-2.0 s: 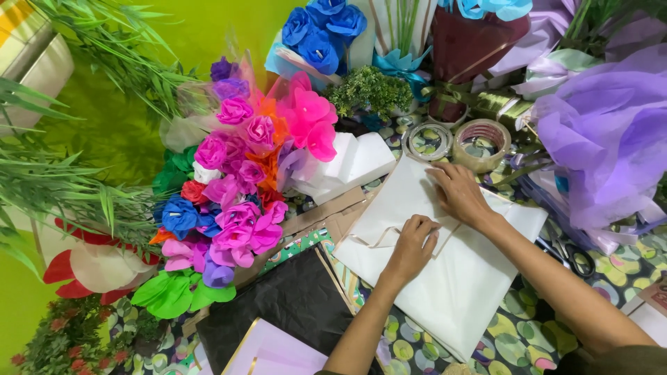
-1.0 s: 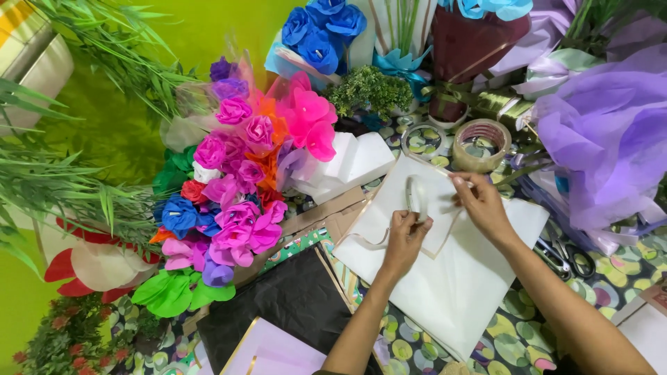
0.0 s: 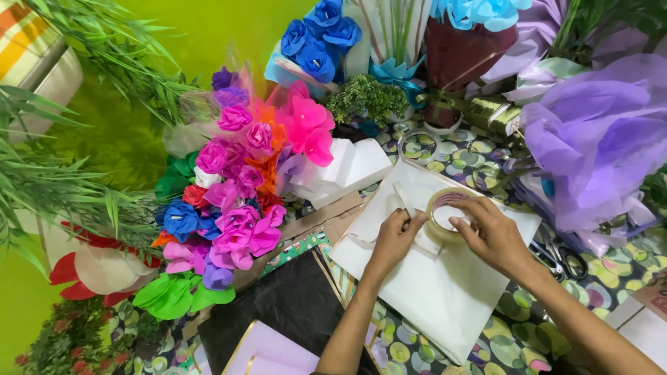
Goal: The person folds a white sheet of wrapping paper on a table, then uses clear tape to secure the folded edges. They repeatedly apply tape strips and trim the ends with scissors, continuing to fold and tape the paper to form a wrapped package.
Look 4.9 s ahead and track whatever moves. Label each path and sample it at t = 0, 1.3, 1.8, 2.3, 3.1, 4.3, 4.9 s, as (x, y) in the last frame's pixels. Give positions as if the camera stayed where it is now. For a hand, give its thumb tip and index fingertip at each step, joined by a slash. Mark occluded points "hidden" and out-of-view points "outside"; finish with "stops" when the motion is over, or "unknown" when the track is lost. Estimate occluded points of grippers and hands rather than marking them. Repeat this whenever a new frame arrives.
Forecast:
thin white tape roll: (403, 202) (400, 183) (388, 175) hidden hidden (407, 184) (414, 181)
small black thread snips: (546, 259) (430, 154) (421, 151) (425, 188) (426, 180) (440, 150) (445, 162)
left hand: (425, 213)/(423, 219) (395, 175)/(414, 180) (374, 171)/(394, 178) (435, 225)/(438, 213) (440, 212)/(430, 226) (390, 178)/(400, 161) (394, 187)/(402, 178)
right hand: (452, 221)/(451, 204) (443, 169)/(429, 146) (417, 160)/(411, 158) (424, 176)/(427, 192) (427, 169)/(433, 177) (434, 157)/(426, 153) (424, 178)/(419, 164)

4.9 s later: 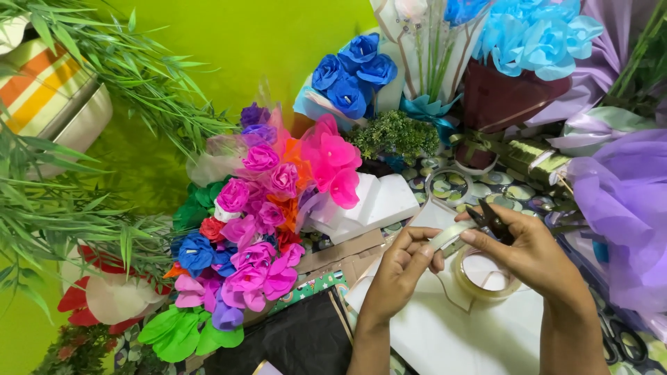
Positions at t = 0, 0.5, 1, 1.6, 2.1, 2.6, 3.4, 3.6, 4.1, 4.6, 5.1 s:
thin white tape roll: (451, 240) (435, 232) (436, 222) (442, 248) (445, 268) (436, 236) (435, 244) (440, 272) (432, 268) (430, 275) (429, 273)
small black thread snips: (490, 223) (484, 227) (474, 229) (485, 238) (480, 252) (476, 225) (472, 231) (472, 227) (464, 225) (470, 243) (470, 246)
left hand: (430, 247)/(438, 235) (402, 227)/(399, 209) (425, 232)/(418, 211) (414, 242)/(434, 233) (427, 261)/(431, 267) (421, 240)/(422, 221) (437, 252)/(442, 219) (444, 249)/(451, 234) (429, 242)/(435, 221) (436, 244)/(445, 228) (437, 247)/(448, 229)
right hand: (463, 237)/(456, 218) (453, 244)/(449, 231) (443, 244)/(447, 238) (458, 252)/(454, 246) (456, 270)/(462, 272) (453, 229)/(443, 212) (459, 232)/(456, 230) (454, 227)/(455, 228) (471, 228)/(469, 255) (453, 247)/(459, 257) (453, 246)/(467, 267)

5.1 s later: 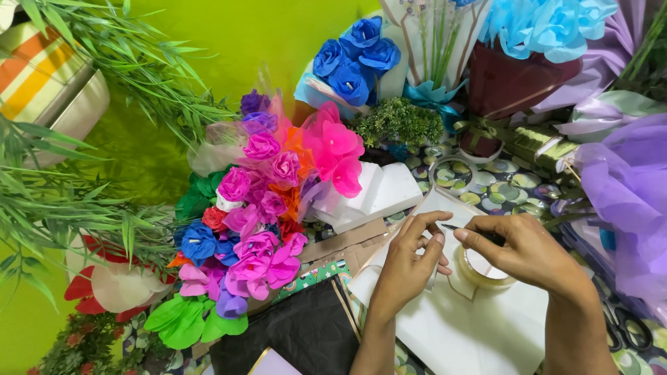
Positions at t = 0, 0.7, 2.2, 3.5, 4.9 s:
thin white tape roll: (432, 262) (431, 261) (424, 197) (501, 240) (511, 182)
wide clear tape roll: (486, 264) (486, 264) (486, 264) (486, 264) (506, 197)
small black thread snips: (474, 234) (468, 214) (483, 198) (486, 265) (504, 201)
left hand: (441, 236)/(452, 218) (438, 236)/(434, 196) (441, 229)/(428, 193) (429, 230)/(417, 193) (463, 278)/(450, 247)
right hand: (457, 235)/(471, 256) (451, 228)/(445, 224) (456, 205)/(464, 216) (497, 276)/(493, 256) (502, 214)/(505, 199)

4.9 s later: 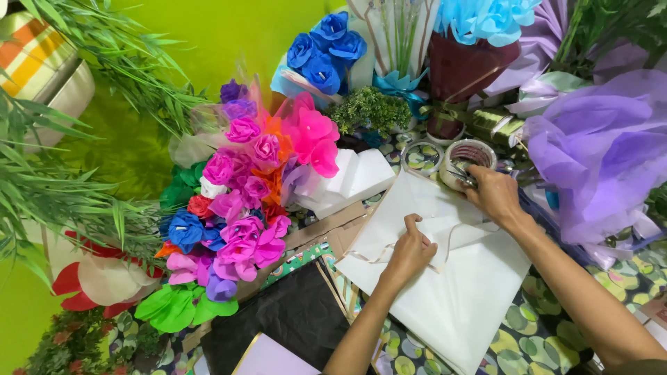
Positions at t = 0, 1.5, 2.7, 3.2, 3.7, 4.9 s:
small black thread snips: (465, 177) (471, 157) (471, 157) (471, 157) (471, 157) (468, 173)
left hand: (433, 248)/(420, 222) (434, 253)/(436, 238) (439, 263)/(436, 233) (437, 262)/(428, 230) (432, 243)/(418, 230) (425, 240)/(427, 231)
right hand: (465, 189)/(467, 176) (449, 238)/(448, 240) (457, 249)/(458, 248) (452, 245)/(449, 229) (454, 227)/(453, 223) (469, 184)/(472, 176)

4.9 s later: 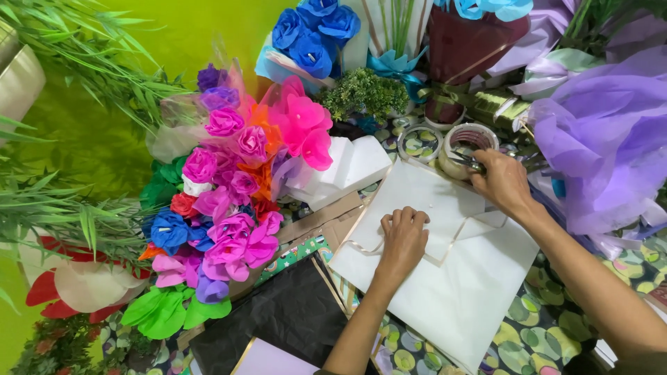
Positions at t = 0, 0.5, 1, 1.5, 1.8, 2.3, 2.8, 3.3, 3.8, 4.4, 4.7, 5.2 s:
thin white tape roll: (471, 145) (439, 184) (412, 179) (412, 175) (433, 197) (430, 228) (422, 227) (419, 229) (422, 230) (424, 229) (422, 221) (421, 216)
small black thread snips: (468, 161) (466, 163) (437, 154) (457, 153) (454, 170) (452, 171) (446, 188) (447, 199) (450, 200) (477, 168) (451, 187) (459, 198)
left hand: (423, 232)/(425, 223) (434, 227)/(431, 212) (429, 203)/(433, 200) (433, 192)/(424, 178) (422, 197)/(403, 170) (425, 202)/(427, 181) (419, 202)/(425, 174) (417, 206)/(423, 176) (417, 205)/(420, 174) (423, 213)/(428, 175) (412, 200)/(398, 165) (400, 204)/(361, 166)
right hand: (469, 172)/(471, 164) (443, 175)/(444, 178) (422, 166)/(419, 167) (429, 167)/(428, 163) (431, 174)/(429, 169) (428, 179)/(425, 172) (446, 193)/(449, 210) (434, 212)/(447, 219) (439, 213)/(449, 218) (458, 171)/(441, 164) (432, 198)/(414, 187) (432, 215)/(426, 201)

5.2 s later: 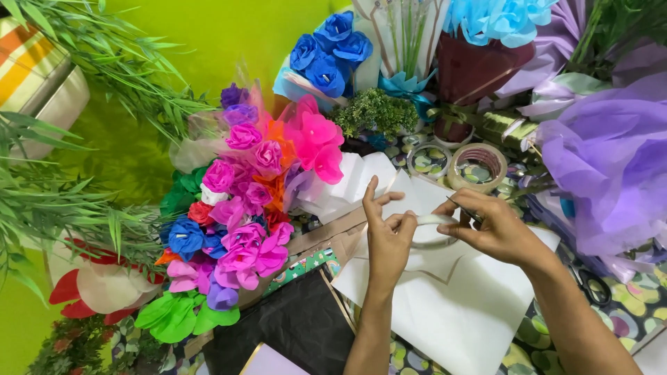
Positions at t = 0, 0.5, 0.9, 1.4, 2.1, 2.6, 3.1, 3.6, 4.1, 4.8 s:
thin white tape roll: (429, 229) (482, 161) stops
small black thread snips: (466, 211) (487, 180) (479, 188) (467, 193) (468, 224) (467, 227) (471, 160) (483, 163) stops
left hand: (409, 217)/(372, 179) (421, 219)/(424, 189) (439, 224)/(445, 203) (425, 214)/(444, 202) (439, 228)/(451, 209) (444, 231)/(456, 212) (416, 219)/(407, 180) (449, 238)/(422, 176) (424, 280)/(431, 234) (425, 270)/(430, 224)
right hand: (441, 229)/(434, 214) (483, 188)/(489, 175) (450, 189)/(442, 182) (464, 199)/(447, 200) (456, 229)/(463, 243) (450, 232)/(449, 239) (479, 164)/(472, 158) (456, 256)/(445, 224) (465, 279)/(453, 273) (462, 263)/(460, 246)

